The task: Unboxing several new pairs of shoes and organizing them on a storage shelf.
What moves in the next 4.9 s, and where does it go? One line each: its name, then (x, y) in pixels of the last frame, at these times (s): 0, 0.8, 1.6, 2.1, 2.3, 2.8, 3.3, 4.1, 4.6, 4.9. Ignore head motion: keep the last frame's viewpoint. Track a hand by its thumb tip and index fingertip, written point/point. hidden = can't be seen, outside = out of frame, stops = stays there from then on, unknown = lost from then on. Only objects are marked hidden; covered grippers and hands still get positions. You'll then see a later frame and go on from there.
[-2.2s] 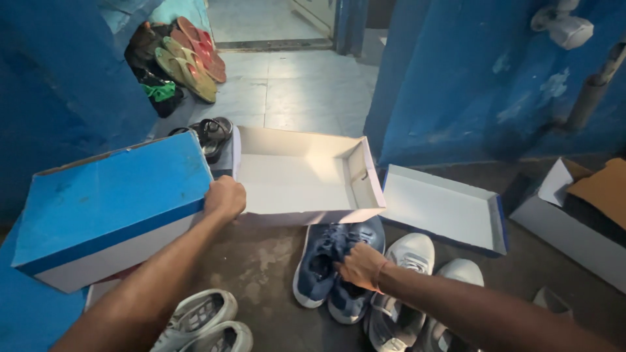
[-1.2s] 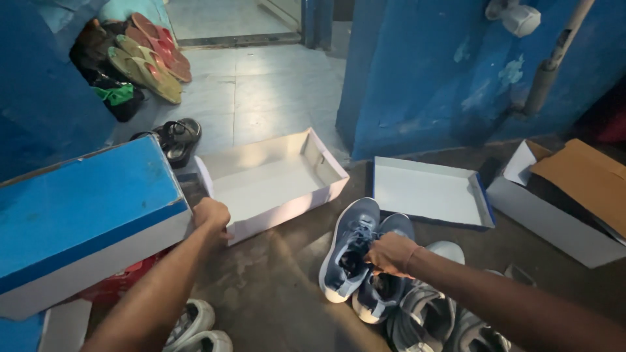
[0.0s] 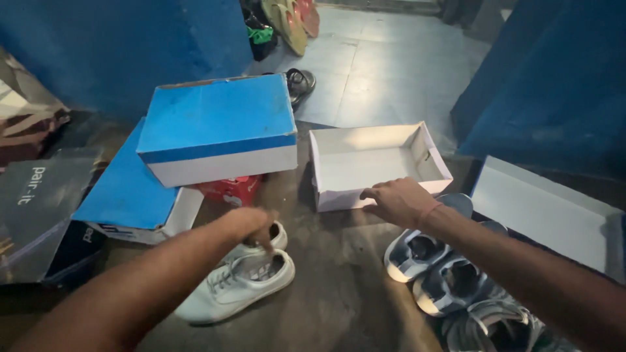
white shoebox base: (377, 166) (377, 166) (377, 166) (377, 166) (377, 166) (377, 166) (377, 166) (352, 167) (343, 194) (342, 193)
white lace-up shoe: (252, 244) (294, 229) (334, 235) (402, 148) (426, 112) (388, 127) (362, 131) (332, 160) stops
white lace-up shoe: (237, 287) (237, 287) (237, 287) (237, 287) (237, 287) (237, 287) (315, 281) (416, 187) (375, 203) (357, 215)
left hand: (268, 252)/(264, 229) (323, 249)/(324, 238) (297, 250)/(315, 215) (350, 189)/(368, 146) (367, 165)/(388, 129) (353, 174)/(371, 150) (346, 163)/(356, 148) (325, 202)/(331, 197) (298, 228)/(314, 228) (290, 236)/(308, 233)
right hand: (364, 211)/(367, 199) (381, 232)/(375, 219) (364, 229)/(363, 220) (426, 166)/(423, 148) (439, 151)/(450, 114) (405, 212)/(399, 199) (360, 292)/(338, 284) (481, 197)/(473, 178) (409, 193)/(403, 178) (396, 197)/(391, 192)

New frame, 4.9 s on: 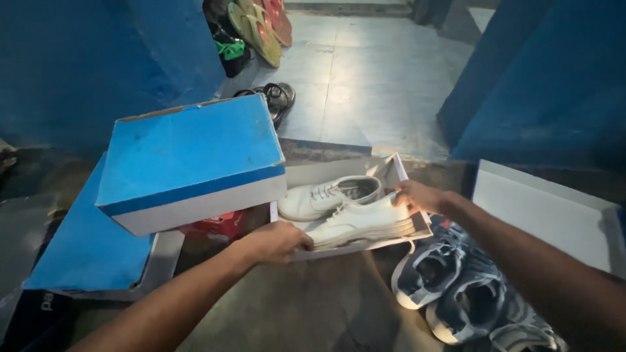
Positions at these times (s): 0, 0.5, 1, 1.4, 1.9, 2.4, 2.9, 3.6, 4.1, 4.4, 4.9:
white shoebox base: (347, 210) (341, 209) (341, 212) (341, 212) (341, 212) (341, 212) (338, 217) (345, 240) (341, 255) (345, 263) (348, 266)
white lace-up shoe: (325, 198) (325, 198) (325, 208) (326, 199) (333, 164) (341, 194) (320, 245) stops
white lace-up shoe: (360, 223) (347, 233) (352, 236) (356, 230) (349, 232) (378, 227) (347, 281) stops
left hand: (291, 256)/(310, 250) (322, 252)/(318, 226) (327, 250)/(323, 235) (328, 251)/(327, 237) (325, 256)/(328, 243) (320, 250)/(311, 246) (262, 217)/(254, 196) (276, 201)/(266, 199) (269, 214)/(260, 212) (268, 233)/(261, 236) (270, 226)/(263, 235)
right hand: (396, 198)/(389, 193) (380, 222)/(384, 214) (371, 197)/(373, 187) (367, 173)/(369, 172) (320, 186)/(316, 182) (312, 229)/(308, 225) (395, 249)/(388, 228) (409, 267)/(401, 266) (448, 241)/(443, 221) (498, 250)/(499, 238) (511, 220)/(502, 202)

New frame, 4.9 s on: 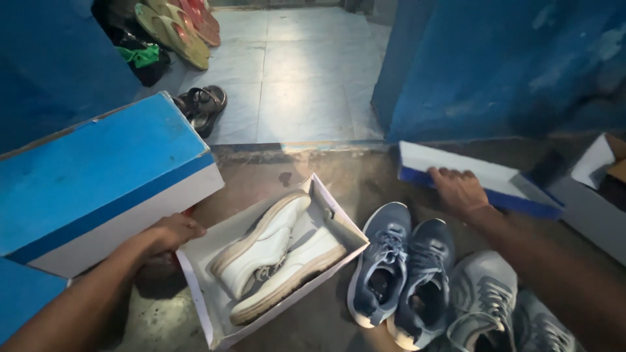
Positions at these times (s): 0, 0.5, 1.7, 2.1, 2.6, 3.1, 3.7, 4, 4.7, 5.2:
white shoebox base: (274, 260) (248, 292) (248, 292) (248, 292) (252, 310) (264, 301) (269, 281) (278, 266) (275, 261) (268, 260)
dark blue shoebox lid: (479, 181) (402, 85) (262, 230) (265, 236) (265, 240) (266, 243) (268, 225) (296, 190) (276, 187) (269, 186)
left hand: (204, 229)/(199, 239) (196, 213)/(201, 209) (193, 236)/(179, 263) (182, 237)/(178, 247) (188, 246)/(185, 253) (196, 262)/(198, 273) (198, 245)/(217, 267) (252, 231)/(256, 246) (237, 239)/(224, 244) outside
right hand: (441, 190)/(432, 173) (459, 46)/(489, 29) (334, 203)/(342, 203) (333, 214)/(347, 220) (333, 220)/(351, 230) (361, 233)/(371, 236) (343, 204)/(346, 195) (290, 260)/(310, 199) (303, 260)/(306, 192) (279, 256)/(304, 188)

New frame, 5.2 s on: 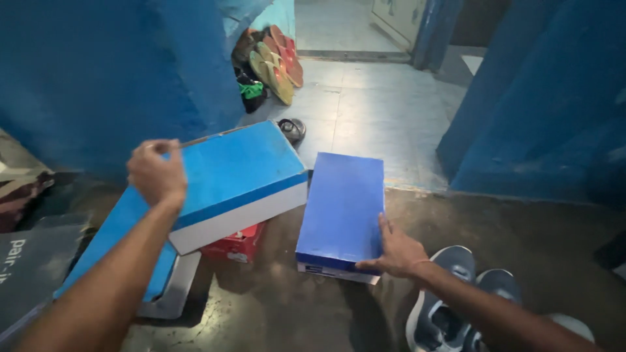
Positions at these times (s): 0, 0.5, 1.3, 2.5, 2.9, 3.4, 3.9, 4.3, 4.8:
white shoebox base: (338, 273) (334, 271) outside stops
dark blue shoebox lid: (342, 208) (343, 210) (336, 246) stops
light blue and white shoebox: (235, 184) (228, 182) (350, 178) (343, 184) (326, 182) (321, 185) stops
left hand: (176, 144)/(168, 148) (171, 190)/(183, 214) (340, 193)/(330, 214) (302, 206)/(296, 211) (324, 192)/(297, 175) (485, 223)/(468, 182) (609, 270)/(589, 231) outside outside
right hand: (360, 266)/(385, 212) (357, 239)/(380, 204) (386, 188)/(390, 188) (390, 198)/(400, 176) (386, 209)/(403, 185) (580, 282)/(587, 245) outside outside outside

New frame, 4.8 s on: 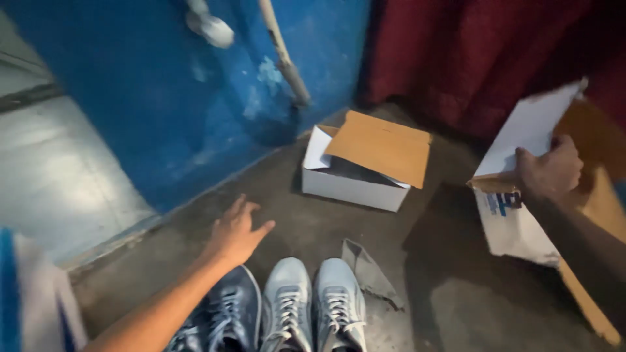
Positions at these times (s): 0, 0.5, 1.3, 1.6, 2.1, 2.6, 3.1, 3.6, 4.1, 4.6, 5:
white and brown hinged shoebox: (543, 191) (382, 148) (318, 211) (316, 217) (326, 225) (320, 232) (329, 230) (338, 242) (339, 253) (341, 259) (358, 253)
light grey sneaker: (338, 307) (338, 307) (338, 307) (338, 307) (353, 323) (457, 326) (516, 280) (407, 188) (334, 173) (327, 208) (371, 226)
left hand: (270, 225)/(254, 206) (249, 237)/(238, 204) (273, 271)/(272, 230) (299, 279)/(297, 243) (317, 268)/(310, 226) (308, 264)/(316, 242) (323, 260)/(323, 262) (335, 267)/(330, 271) (279, 250)/(264, 214) (286, 254)/(271, 233) (284, 252)/(273, 233)
right hand: (523, 151)/(555, 143) (381, 195)/(385, 173) (354, 257)/(357, 242) (325, 299)/(329, 267) (359, 337)/(379, 349) (470, 302)/(480, 307) (536, 238)/(544, 251) (438, 197)/(433, 205) (345, 194)/(340, 194) (360, 206)/(355, 198) (400, 216)/(392, 211)

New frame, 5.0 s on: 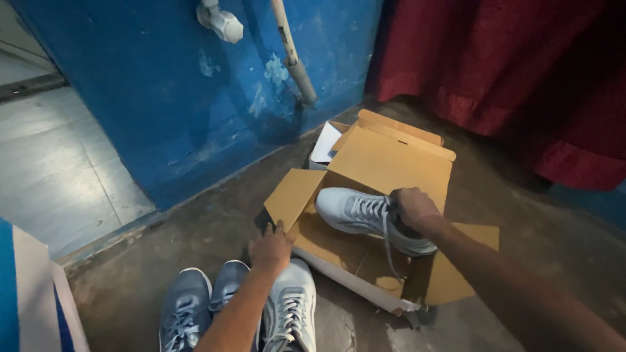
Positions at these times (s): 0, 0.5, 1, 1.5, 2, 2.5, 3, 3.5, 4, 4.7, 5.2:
white and brown hinged shoebox: (362, 240) (357, 237) (362, 236) (366, 235) (364, 245) (382, 261) (382, 261) (382, 261) (382, 261) (370, 241) (360, 232)
light grey sneaker: (372, 217) (357, 207) (351, 229) (369, 211) (368, 222) (370, 235) (380, 239) (449, 288) stops
light grey sneaker: (291, 308) (291, 308) (291, 308) (291, 308) (291, 308) (293, 338) (287, 351) (330, 236) (363, 232) (358, 243) (351, 242)
left hand: (289, 239)/(279, 221) (292, 241)/(276, 224) (289, 244)/(275, 227) (297, 251)/(282, 229) (295, 260)/(284, 237) outside/(271, 320) (281, 299)/(270, 292) (304, 202)/(298, 197) (336, 192)/(345, 185) (289, 227)/(286, 218) (290, 227)/(272, 219)
right hand: (402, 207)/(394, 202) (385, 215)/(380, 198) (380, 250)/(370, 223) (388, 229)/(381, 203) (388, 233)/(383, 207) (410, 256)/(405, 236) (411, 269)/(398, 237) (393, 248)/(409, 176) (423, 246)/(417, 211) (380, 254)/(397, 231) (383, 277)/(394, 257)

